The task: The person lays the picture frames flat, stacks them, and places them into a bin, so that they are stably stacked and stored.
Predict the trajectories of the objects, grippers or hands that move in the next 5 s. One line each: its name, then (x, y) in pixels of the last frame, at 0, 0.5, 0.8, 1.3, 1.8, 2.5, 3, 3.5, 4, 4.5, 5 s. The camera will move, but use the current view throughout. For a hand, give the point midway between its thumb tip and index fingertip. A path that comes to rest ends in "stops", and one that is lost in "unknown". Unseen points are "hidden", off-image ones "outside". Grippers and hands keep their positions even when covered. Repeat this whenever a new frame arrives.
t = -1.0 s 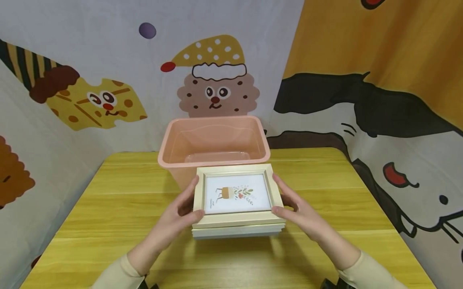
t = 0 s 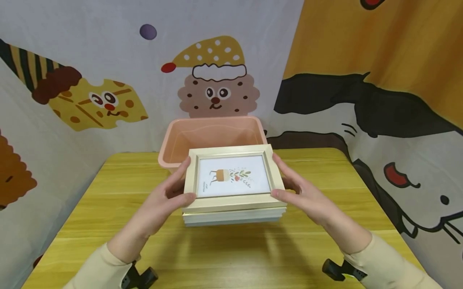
stack of picture frames: (233, 181) (230, 171) (228, 166) (226, 153) (221, 140) (218, 130) (216, 133) (216, 138) (217, 140) stops
left hand: (193, 176) (188, 165) (187, 158) (185, 143) (184, 127) (182, 117) (185, 121) (188, 127) (188, 131) stops
right hand: (274, 172) (273, 161) (271, 155) (268, 140) (259, 125) (251, 114) (247, 120) (243, 126) (245, 129) stops

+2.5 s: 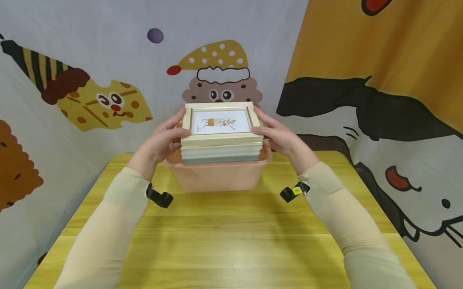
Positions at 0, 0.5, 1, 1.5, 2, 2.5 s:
stack of picture frames: (221, 132) (219, 135) (220, 139) (220, 141) stops
left hand: (187, 119) (189, 122) (192, 129) (192, 132) stops
right hand: (254, 117) (250, 122) (246, 128) (248, 130) stops

